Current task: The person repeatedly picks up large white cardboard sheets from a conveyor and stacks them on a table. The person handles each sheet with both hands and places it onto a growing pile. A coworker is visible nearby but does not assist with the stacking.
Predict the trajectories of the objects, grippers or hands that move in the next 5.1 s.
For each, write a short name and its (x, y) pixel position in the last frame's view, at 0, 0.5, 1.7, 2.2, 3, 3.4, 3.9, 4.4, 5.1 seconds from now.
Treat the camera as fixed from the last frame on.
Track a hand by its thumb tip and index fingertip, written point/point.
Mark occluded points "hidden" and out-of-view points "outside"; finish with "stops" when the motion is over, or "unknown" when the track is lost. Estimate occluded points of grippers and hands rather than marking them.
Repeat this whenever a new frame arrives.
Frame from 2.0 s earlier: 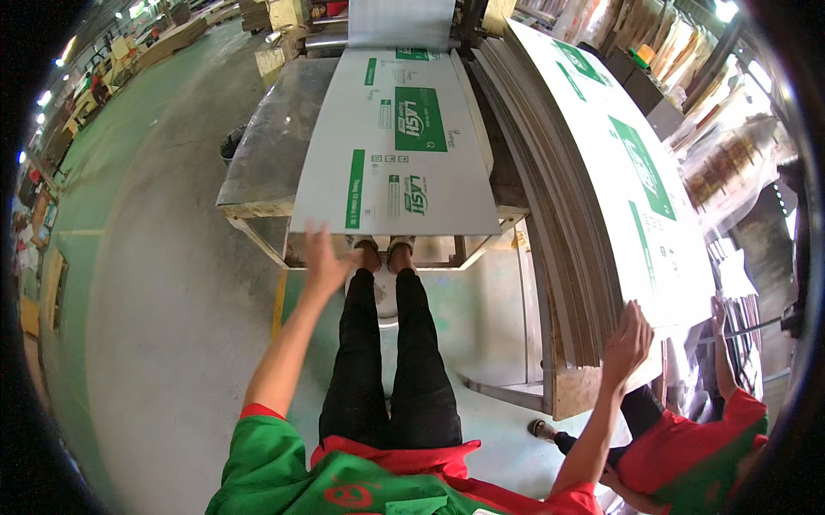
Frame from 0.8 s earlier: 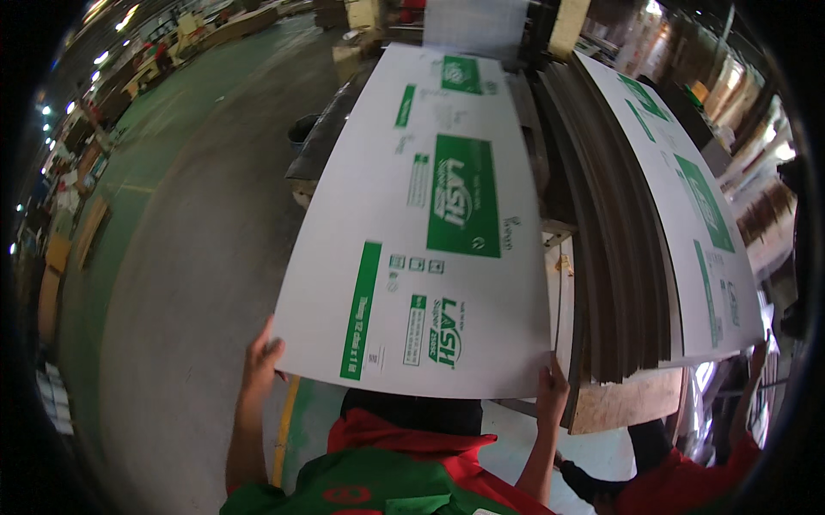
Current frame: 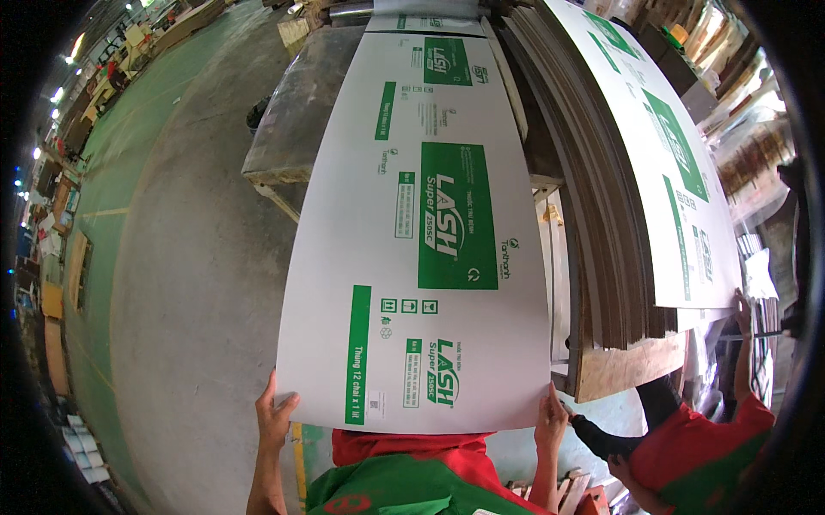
white cardboard sheet with green print: (425, 212) (431, 134) (584, 182) (584, 182) (584, 182) hidden hidden hidden hidden
white cardboard sheet with green print: (655, 148) (655, 148) (653, 206) (623, 210) (580, 161) (573, 107) (547, 63) (561, 31) (561, 31)
white cardboard sheet with green print: hidden hidden (729, 150) (729, 150) (729, 150) (729, 150) (729, 150) (732, 159) (712, 199)
left hand: (299, 397)/(286, 370) (324, 284)/(312, 261) (495, 328)/(493, 280) (374, 368)/(368, 325) (459, 407)/(410, 359) (484, 312)/(439, 261) (469, 188)/(411, 141) (624, 229)/(624, 191) (532, 312)/(529, 267)
right hand: (545, 400)/(552, 382) (552, 285)/(556, 276) (501, 367)/(509, 348) (654, 395)/(647, 390) (634, 352)/(637, 338) (644, 293)/(644, 282) (656, 237)/(669, 217) (735, 281)/(744, 267) (724, 369)/(724, 367)

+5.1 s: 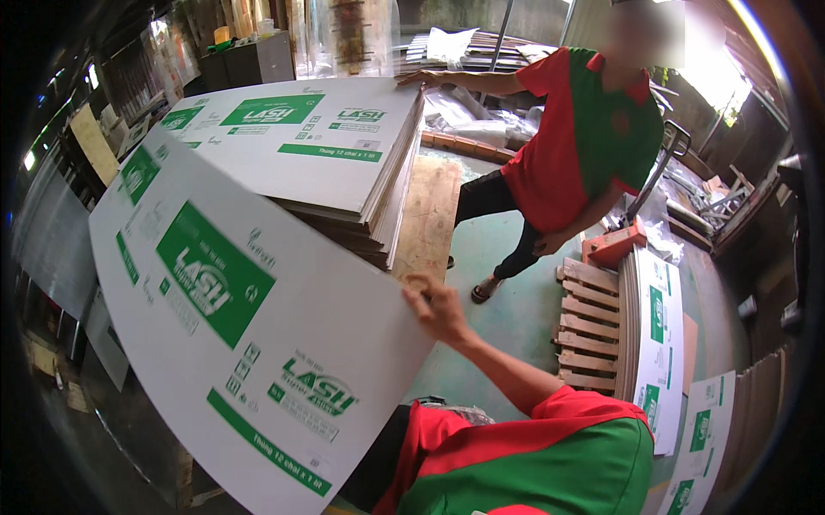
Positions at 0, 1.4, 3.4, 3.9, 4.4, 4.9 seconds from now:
white cardboard sheet with green print: (219, 294) (151, 341) (126, 330) hidden hidden hidden
white cardboard sheet with green print: (277, 126) (277, 126) (241, 416) (226, 392) (193, 367) (182, 337)
left hand: outside/(260, 509) (262, 486)/(218, 481) (369, 507)/outside (394, 508)/outside (327, 479)/(285, 483) (262, 434)/(231, 456)
right hand: (406, 292)/(410, 278) (292, 305)/(292, 294) (400, 335)/(391, 323) (420, 332)/(410, 321) (353, 313)/(350, 305) (362, 286)/(354, 265)

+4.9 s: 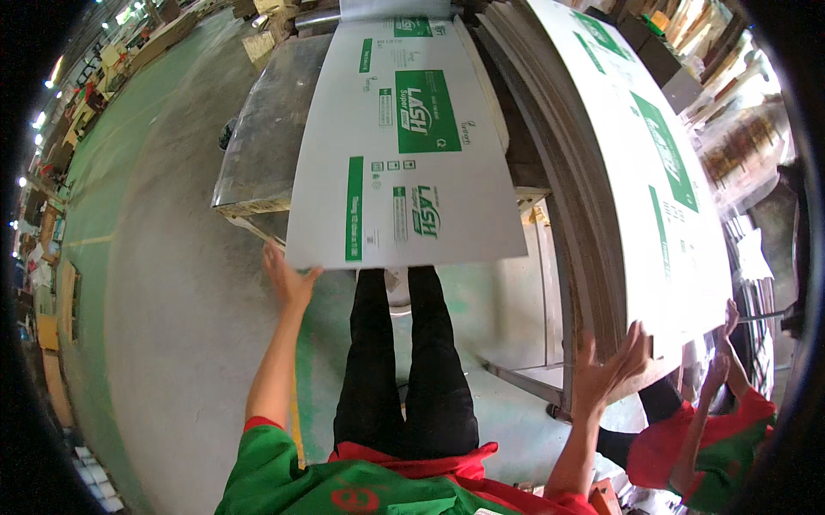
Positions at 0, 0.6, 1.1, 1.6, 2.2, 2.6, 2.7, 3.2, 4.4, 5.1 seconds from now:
white cardboard sheet with green print: (402, 118) (334, 403) (334, 403) (334, 403) (334, 403) hidden hidden hidden hidden hidden
white cardboard sheet with green print: (642, 154) (613, 184) (562, 185) (386, 237) (403, 263) (404, 191) (404, 177) (400, 143) hidden hidden
white cardboard sheet with green print: hidden (650, 177) (650, 177) (650, 177) (650, 177) (650, 177) (650, 177) (650, 177) (412, 442) (415, 434)
left hand: (326, 267)/(274, 239) (493, 441)/(477, 390) (395, 463)/(388, 425) (345, 485)/(299, 443) (334, 496)/(284, 449) (332, 411)/(289, 357) (331, 393)/(288, 338) (367, 339)/(322, 320) (365, 509)/(325, 486) outside/(333, 498)
right hand: (593, 339)/(621, 323) (638, 442)/(653, 435) (654, 426)/(654, 416) (538, 416)/(540, 407) (545, 446)/(543, 443) (546, 364)/(547, 358) (536, 362)/(544, 351) (636, 408)/(655, 394) (573, 455)/(571, 441) (559, 464)/(560, 453)

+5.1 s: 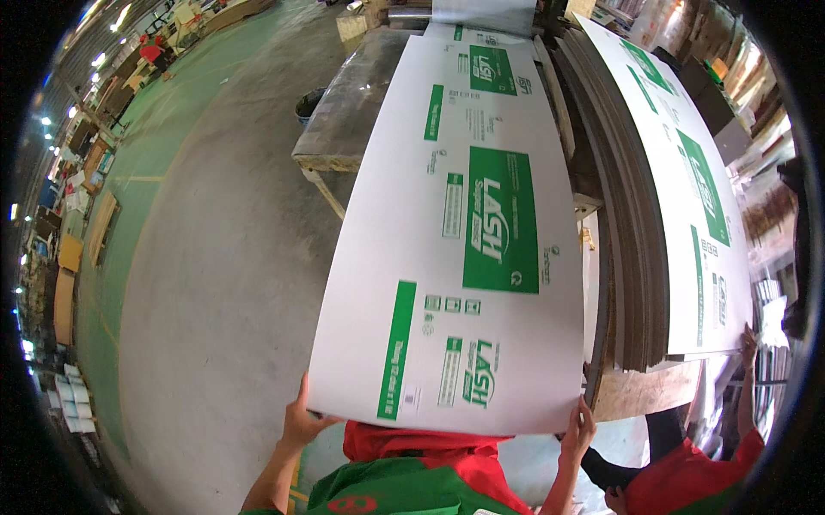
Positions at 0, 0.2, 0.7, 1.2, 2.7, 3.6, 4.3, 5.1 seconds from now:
white cardboard sheet with green print: (467, 219) (473, 204) (483, 134) (469, 100) (498, 60) hidden hidden hidden
white cardboard sheet with green print: (683, 191) (683, 191) (683, 191) (683, 191) (467, 214) (485, 158) (500, 114) (500, 114)
white cardboard sheet with green print: hidden hidden hidden hidden (669, 193) (669, 193) (657, 193) (622, 221)
left hand: (349, 417)/(312, 367) (348, 400)/(315, 349) (373, 293)/(342, 250) (429, 207)/(402, 185) (366, 394)/(333, 334) (385, 306)/(359, 254) (502, 249)/(505, 246) (489, 328)/(493, 324)
right hand: (578, 408)/(579, 397) (571, 398)/(573, 389) (566, 311)/(582, 298) (673, 334)/(685, 319) (565, 376)/(572, 364) (568, 316)/(573, 307) (615, 317)/(617, 305) (673, 397)/(677, 397)

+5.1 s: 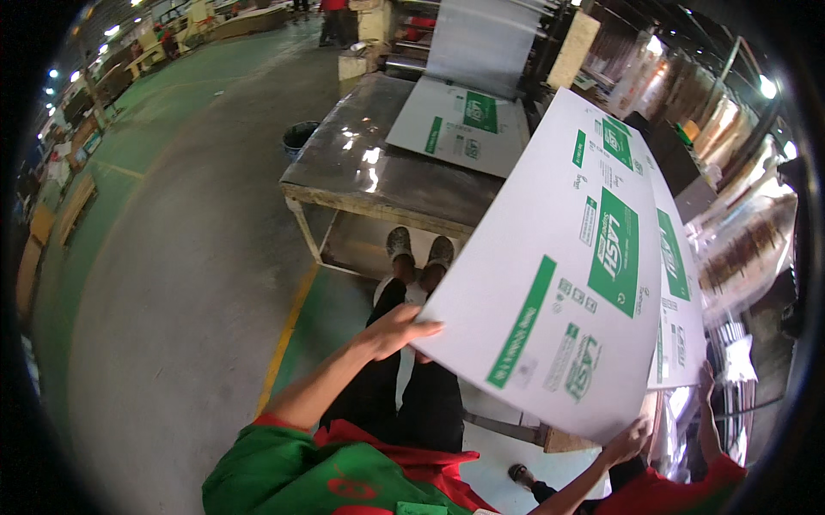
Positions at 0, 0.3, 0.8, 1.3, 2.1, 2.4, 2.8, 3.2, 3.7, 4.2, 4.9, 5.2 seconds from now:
white cardboard sheet with green print: (586, 251) (475, 229) (426, 242) (436, 230) (464, 175) (453, 198) (453, 198) (453, 198) (453, 198) (453, 198) hidden hidden
white cardboard sheet with green print: (673, 257) (673, 257) (673, 257) (673, 257) (673, 257) (638, 287) (580, 368) (468, 347) (405, 356) (417, 335) (447, 263) (453, 264)
left hand: (441, 329)/(445, 329) (327, 347)/(312, 321) (305, 402)/(287, 346) (310, 380)/(294, 320) (356, 259)/(325, 231) (441, 338)/(440, 319) (374, 376)/(379, 355) (283, 395)/(278, 383) (306, 447)/(286, 412) (298, 465)/(283, 415) (326, 355)/(310, 310) (341, 312)/(319, 288)
right hand: (640, 423)/(645, 423) (563, 402)/(569, 396) (507, 405)/(513, 395) (513, 403)/(517, 396) (586, 369)/(612, 356) (572, 368)/(577, 362) (533, 465)/(559, 460) (489, 460)/(492, 459) (483, 458)/(496, 446) (481, 480)/(491, 469) (474, 405)/(494, 395) (504, 453)/(523, 448)

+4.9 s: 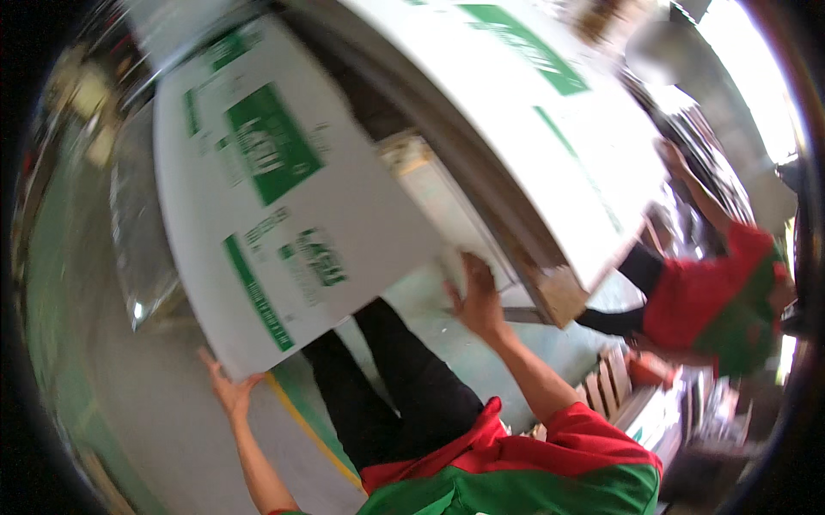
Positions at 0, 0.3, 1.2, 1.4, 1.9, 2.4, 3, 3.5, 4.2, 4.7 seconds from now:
white cardboard sheet with green print: (258, 161) (269, 152) (217, 159) (217, 159) (217, 159) hidden hidden hidden hidden hidden
white cardboard sheet with green print: (516, 71) (516, 71) (406, 172) (326, 222) (314, 255) (289, 241) (208, 152) hidden hidden hidden
white cardboard sheet with green print: hidden hidden (505, 53) (505, 53) (505, 53) (505, 53) (505, 53) (541, 62) (495, 150) (296, 248)
left hand: (263, 375)/(207, 351) (234, 319)/(194, 320) (299, 444)/(282, 422) (312, 462)/(284, 453) (361, 473)/(297, 452) (356, 483)/(290, 456) (282, 368)/(221, 344) (349, 333)/(307, 307) (397, 443)/(370, 419) (343, 495)/(319, 483)
right hand: (449, 286)/(459, 256) (537, 319)/(558, 301) (583, 331)/(584, 321) (538, 313)/(535, 297) (523, 305)/(521, 287) (532, 320)/(530, 300) (508, 278)/(520, 247) (595, 224)/(592, 200) (635, 291)/(645, 280) (534, 310)/(533, 285)

